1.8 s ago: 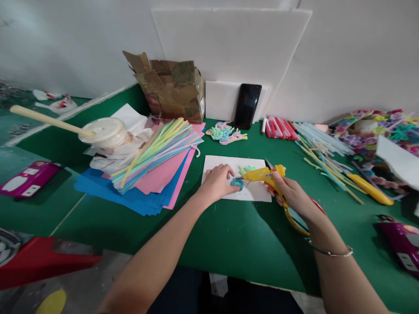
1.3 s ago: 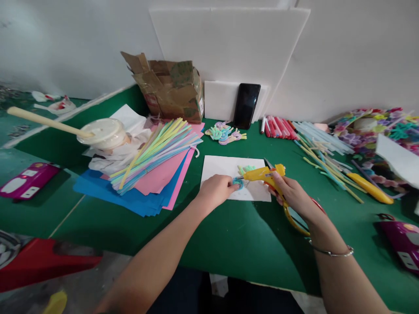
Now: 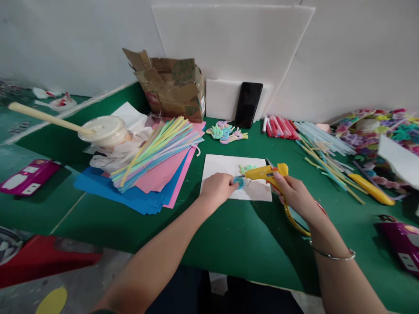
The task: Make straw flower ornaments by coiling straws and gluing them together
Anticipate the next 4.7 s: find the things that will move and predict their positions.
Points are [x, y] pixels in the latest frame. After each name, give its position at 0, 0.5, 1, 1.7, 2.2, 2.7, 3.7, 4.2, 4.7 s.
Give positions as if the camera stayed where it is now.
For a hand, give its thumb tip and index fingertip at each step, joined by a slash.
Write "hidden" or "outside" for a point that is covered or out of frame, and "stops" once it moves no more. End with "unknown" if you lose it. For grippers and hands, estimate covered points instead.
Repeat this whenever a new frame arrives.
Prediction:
right hand: [272, 173]/[276, 190] [269, 174]/[276, 191] [261, 185]/[279, 190] [263, 187]/[277, 188] [267, 190]/[275, 191] stops

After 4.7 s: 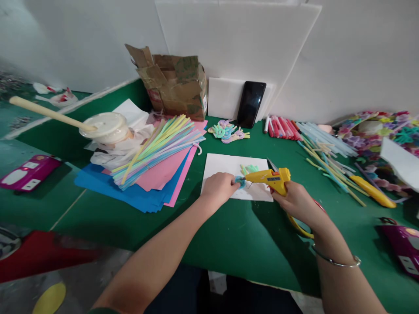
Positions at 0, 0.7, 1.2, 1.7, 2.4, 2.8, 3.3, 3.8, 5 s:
yellow hot glue gun: [272, 177] [273, 176] [275, 177] [273, 174] [313, 163] [329, 154] [282, 168] [344, 157] [282, 165]
blue coiled straw: [240, 181] [240, 181] [240, 181] [240, 181] [239, 182] [241, 180] [235, 164] [241, 175] [240, 164]
left hand: [238, 184]/[232, 192] [238, 185]/[232, 193] [238, 184]/[231, 193] [238, 184]/[232, 193] [240, 184]/[232, 190] [241, 186]/[234, 183] [232, 167]/[231, 169] [239, 176]/[236, 178] [237, 163]/[238, 163]
right hand: [271, 191]/[278, 195] [272, 189]/[276, 190] [273, 189]/[275, 189] [264, 186]/[272, 186] [316, 164]/[310, 170] [329, 159]/[322, 162] [282, 175]/[279, 174] [345, 163]/[333, 164] [286, 168]/[282, 170]

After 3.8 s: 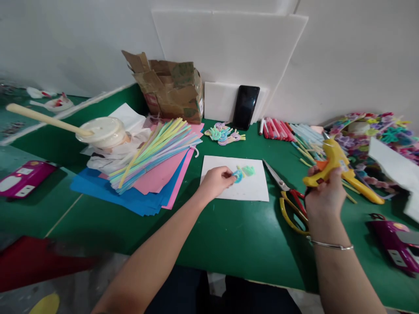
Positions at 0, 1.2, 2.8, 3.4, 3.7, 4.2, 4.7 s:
yellow hot glue gun: [333, 157] [276, 165] hidden [298, 169] stops
blue coiled straw: [238, 176] [236, 165] [226, 156] [228, 156] [231, 160] [241, 173] [244, 175]
small yellow-green straw piece: [240, 170] [240, 170] [240, 170] [238, 169] [247, 168] [256, 165] [254, 166]
left hand: [235, 177]/[233, 179] [233, 165]/[234, 165] [223, 155]/[222, 156] [226, 158]/[225, 159] [230, 160]/[228, 161] [240, 173]/[239, 171] [241, 175]/[241, 172]
right hand: [334, 162]/[324, 164] [279, 168]/[276, 171] unknown

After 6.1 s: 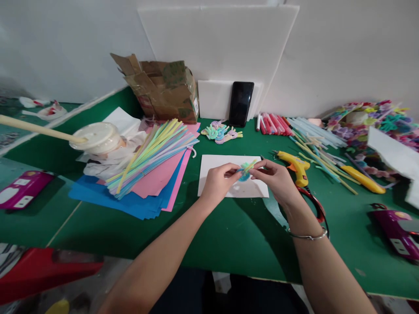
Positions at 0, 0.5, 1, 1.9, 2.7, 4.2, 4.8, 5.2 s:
blue coiled straw: [244, 174] [245, 174] [245, 175] [245, 175] [244, 174] [246, 172] [241, 165] [233, 167]
small yellow-green straw piece: [249, 166] [249, 165] [250, 165] [250, 164] [248, 163] [246, 160] [237, 157] [230, 160]
left hand: [242, 174]/[243, 172] [242, 173]/[242, 171] [243, 174]/[244, 173] [243, 171]/[246, 171] [239, 169]/[242, 170] [241, 171]/[243, 175] [235, 165]/[237, 167] [227, 168]/[229, 169]
right hand: [248, 171]/[253, 171] [250, 170]/[252, 167] [246, 172]/[246, 172] [247, 170]/[247, 171] [250, 165]/[245, 168] [244, 170]/[244, 169] [244, 168]/[244, 168] [252, 165]/[253, 164]

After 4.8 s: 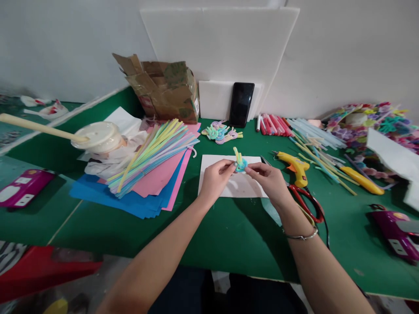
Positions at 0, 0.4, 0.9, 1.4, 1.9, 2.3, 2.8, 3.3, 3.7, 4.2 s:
yellow hot glue gun: [296, 164] [296, 164] [296, 164] [296, 162] [297, 161] [303, 151] [272, 166] [263, 169] stops
blue coiled straw: [241, 165] [233, 168] [230, 177] stops
small yellow-green straw piece: [238, 157] [230, 160] [228, 169] [227, 169] [227, 174] stops
left hand: [235, 165]/[237, 167] [228, 168]/[229, 169] [223, 172]/[223, 173] [226, 179]/[224, 175] [232, 183]/[224, 180] [234, 183]/[228, 175] stops
right hand: [244, 168]/[244, 168] [252, 165]/[253, 164] [250, 167]/[251, 167] unknown

